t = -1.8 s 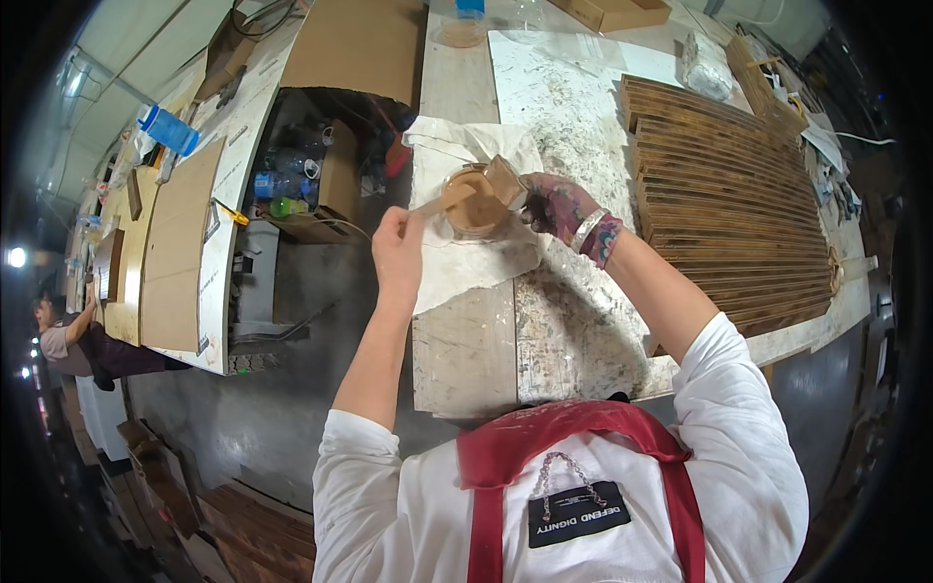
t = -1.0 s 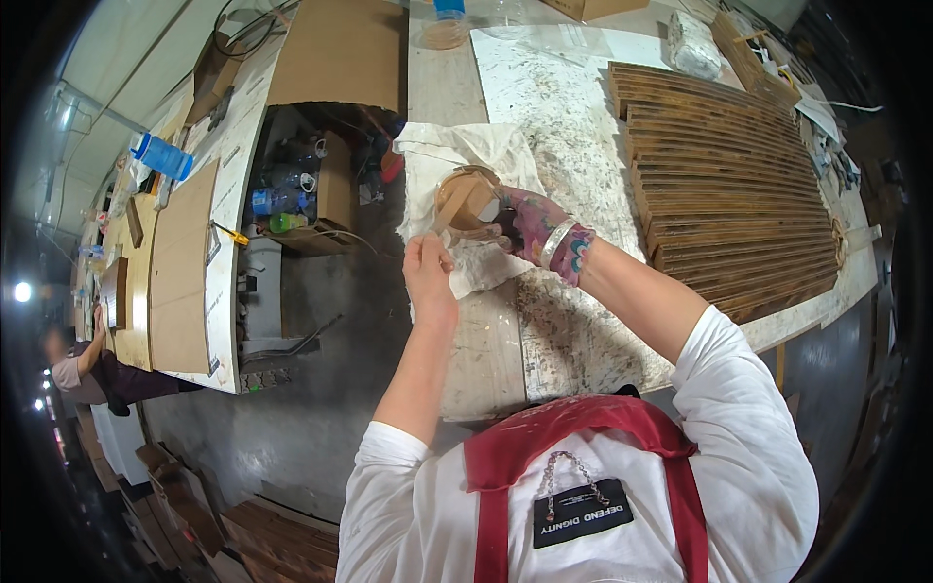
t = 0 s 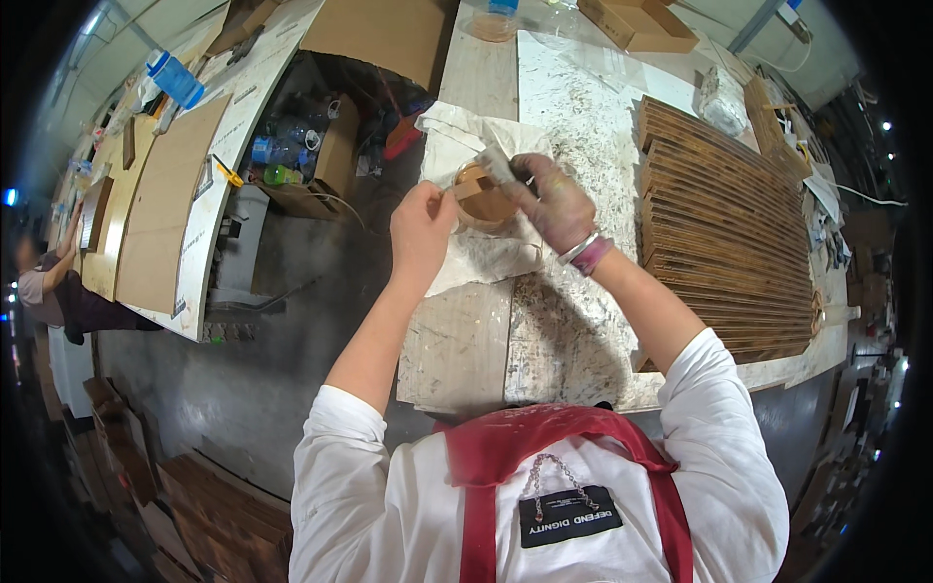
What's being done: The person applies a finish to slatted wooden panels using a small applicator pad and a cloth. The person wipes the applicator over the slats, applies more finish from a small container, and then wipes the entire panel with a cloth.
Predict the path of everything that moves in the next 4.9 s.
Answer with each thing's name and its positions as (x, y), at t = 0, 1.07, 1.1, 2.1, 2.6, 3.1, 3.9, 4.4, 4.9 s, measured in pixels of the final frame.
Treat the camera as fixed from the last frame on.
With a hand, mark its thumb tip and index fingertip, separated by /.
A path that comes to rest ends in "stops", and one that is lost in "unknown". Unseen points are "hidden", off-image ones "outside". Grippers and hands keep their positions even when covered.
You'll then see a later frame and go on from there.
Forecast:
small rectangular applicator pad: (497, 166) (503, 189) (503, 190) (526, 199) (512, 180) (504, 193) (480, 140) (517, 155) (525, 169)
flat translucent stirring stick: (464, 191) (481, 189) (482, 188) (466, 188) (484, 199) (477, 196) (476, 203) (481, 190) (489, 184)
left hand: (449, 198)/(442, 208) (459, 203)/(461, 218) (458, 204)/(461, 218) (451, 195)/(443, 200) (456, 213)/(458, 228) (454, 210)/(456, 225) (468, 211)/(463, 209) (470, 200)/(463, 199) (477, 195)/(473, 192)
right hand: (508, 185)/(515, 166) (521, 188)/(508, 199) (522, 190)/(509, 200) (546, 190)/(533, 199) (531, 181)/(517, 184) (522, 186)/(502, 195) (488, 151)/(490, 147) (540, 159)/(523, 162) (539, 177)/(534, 175)

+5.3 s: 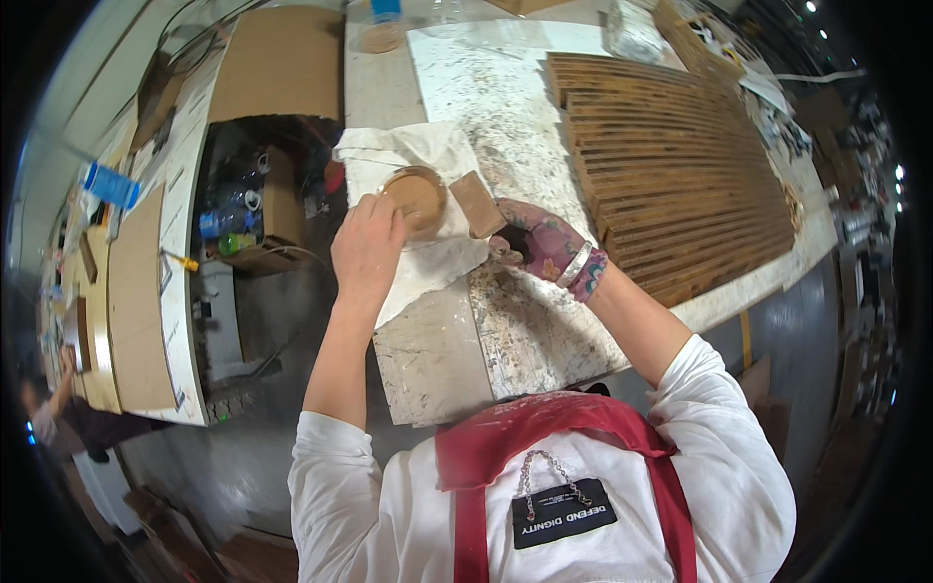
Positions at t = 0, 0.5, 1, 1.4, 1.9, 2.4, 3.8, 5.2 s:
small rectangular applicator pad: (477, 204) (513, 209) (401, 179) (436, 135) (740, 188) (708, 216) (683, 222) (745, 253)
flat translucent stirring stick: (408, 219) (399, 217) (383, 200) (391, 207) (402, 228) (405, 230) (434, 227) hidden
left hand: (396, 218)/(391, 212) (396, 229)/(388, 224) (369, 206)/(364, 206) (375, 209)/(369, 210) (389, 242)/(383, 237) (398, 223)/(394, 218) (436, 232)/(423, 223) (668, 324)/(675, 304)
right hand: (495, 208)/(474, 209) (533, 215)/(510, 221) (404, 185)/(397, 178) (458, 141)/(446, 147) (750, 207)/(734, 195) (723, 226)/(711, 224) (700, 228)/(682, 223) (754, 258)/(739, 242)

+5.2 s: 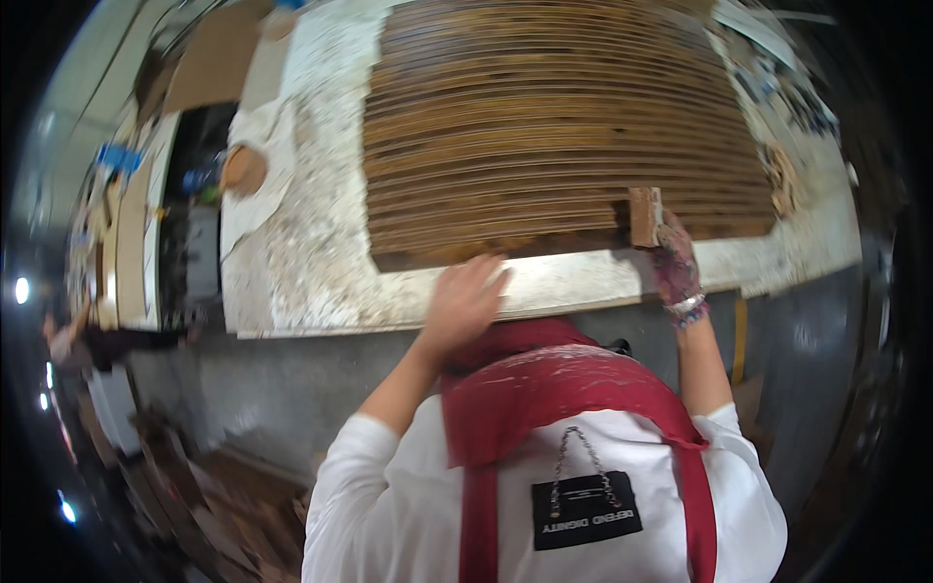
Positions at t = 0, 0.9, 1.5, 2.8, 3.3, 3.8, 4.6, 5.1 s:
small rectangular applicator pad: (646, 217) (420, 164) (362, 189) (406, 187) (430, 157) (479, 178) (546, 190) (497, 186)
left hand: (485, 295)/(493, 271) (518, 301)/(527, 270) (517, 305)/(520, 270) (512, 302)/(517, 267) (509, 300)/(517, 258) (512, 312)/(513, 274) (508, 309)/(513, 265) (501, 309)/(508, 268)
right hand: (655, 226)/(643, 201) (435, 183)/(415, 164) (394, 177)/(375, 161) (438, 178)/(429, 167) (473, 144)/(467, 134) (480, 204)/(466, 192) (576, 211)/(573, 184) (553, 184)/(535, 167)

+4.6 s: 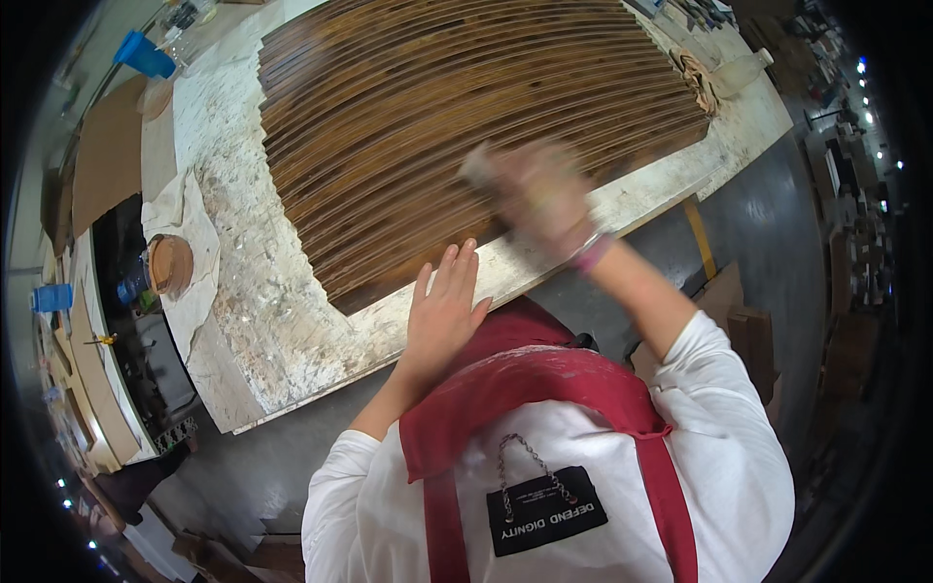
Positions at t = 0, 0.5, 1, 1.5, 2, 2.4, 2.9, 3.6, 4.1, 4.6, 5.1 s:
small rectangular applicator pad: (481, 169) (430, 183) (535, 94) (567, 125) (587, 116) (561, 93) (527, 148) (677, 92) (595, 109) (580, 111) (632, 72)
left hand: (484, 300)/(473, 255) (477, 303)/(470, 260) (523, 279)/(524, 232) (525, 280)/(528, 233) (541, 270)/(543, 229) (553, 257)/(554, 215) (548, 258)/(553, 218) (543, 257)/(545, 218) (584, 259)/(593, 214) (593, 246)/(593, 198) (590, 248)/(588, 202)
right hand: (519, 180)/(507, 154) (486, 161)/(463, 150) (541, 112)/(531, 100) (578, 153)/(561, 122) (604, 138)/(598, 115) (582, 112)/(576, 96) (571, 134)/(556, 110) (677, 112)/(675, 91) (630, 121)/(625, 105) (592, 100)/(593, 105) (641, 64)/(650, 78)

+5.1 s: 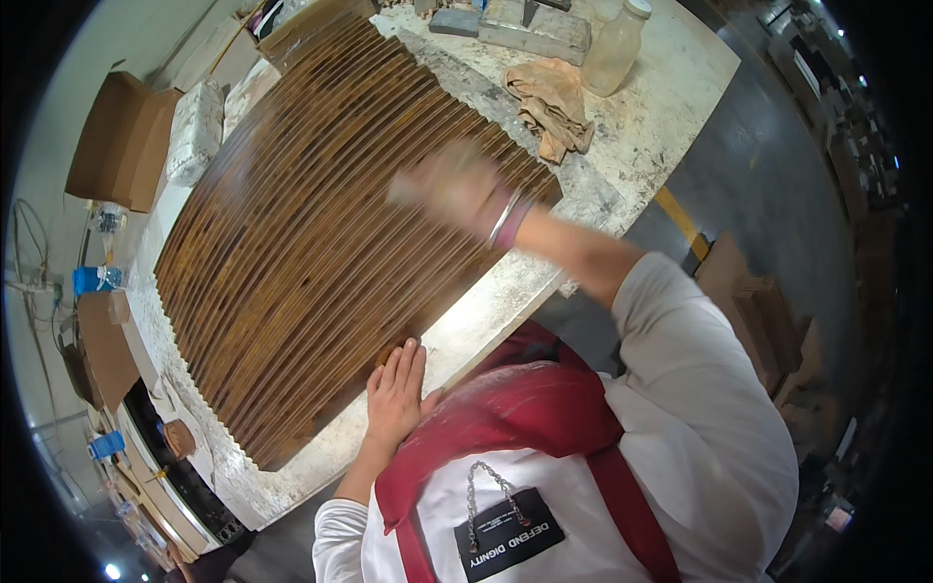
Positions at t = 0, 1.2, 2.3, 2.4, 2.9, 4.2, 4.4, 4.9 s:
small rectangular applicator pad: (407, 189) (521, 176) (417, 228) (437, 184) (505, 123) (470, 74) (366, 217) (329, 161)
right hand: (411, 174)/(444, 172) (538, 179)/(529, 176) (435, 205)/(436, 191) (448, 182)/(446, 171) (527, 132)/(499, 112) (465, 86)/(447, 68) (386, 207)/(357, 208) (339, 155)/(318, 150)

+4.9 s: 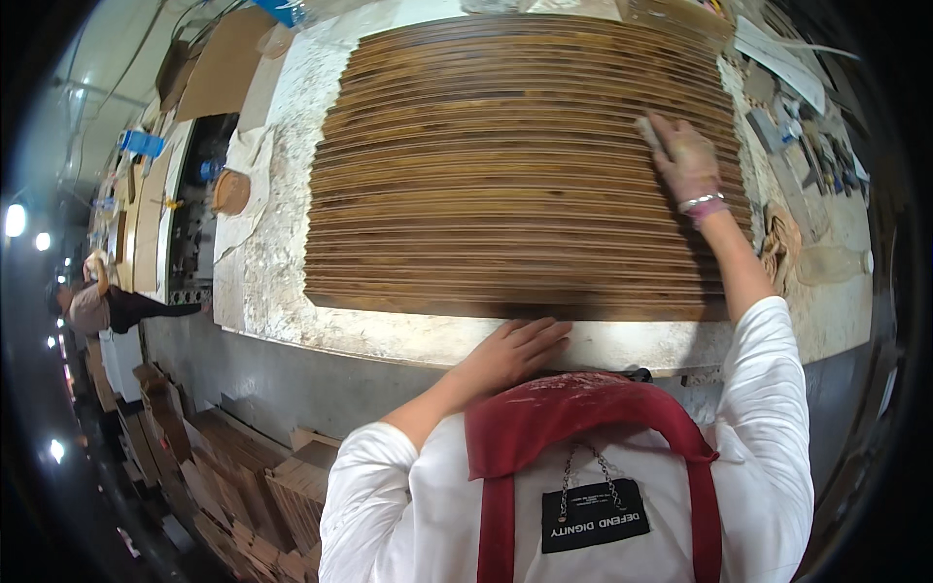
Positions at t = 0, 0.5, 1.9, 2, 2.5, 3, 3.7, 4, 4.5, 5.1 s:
small rectangular applicator pad: (649, 134) (481, 136) (758, 169) (740, 151) (469, 145) (698, 108) (718, 108) (744, 104) (726, 95) (724, 107)
left hand: (538, 359)/(560, 336) (280, 200)/(273, 177) (415, 109)/(406, 86) (414, 110)/(403, 88) (419, 107)/(409, 84) (418, 87)/(407, 60) (461, 66)/(450, 46) (463, 65)/(453, 46) (468, 67)/(458, 47) (451, 68)/(443, 50)
right hand: (659, 139)/(650, 118) (498, 142)/(488, 132) (759, 173)/(766, 149) (742, 171)/(740, 138) (488, 146)/(485, 145) (700, 119)/(701, 96) (706, 112)/(707, 119) (736, 98)/(745, 107) (724, 88)/(723, 95) (723, 114)/(724, 105)

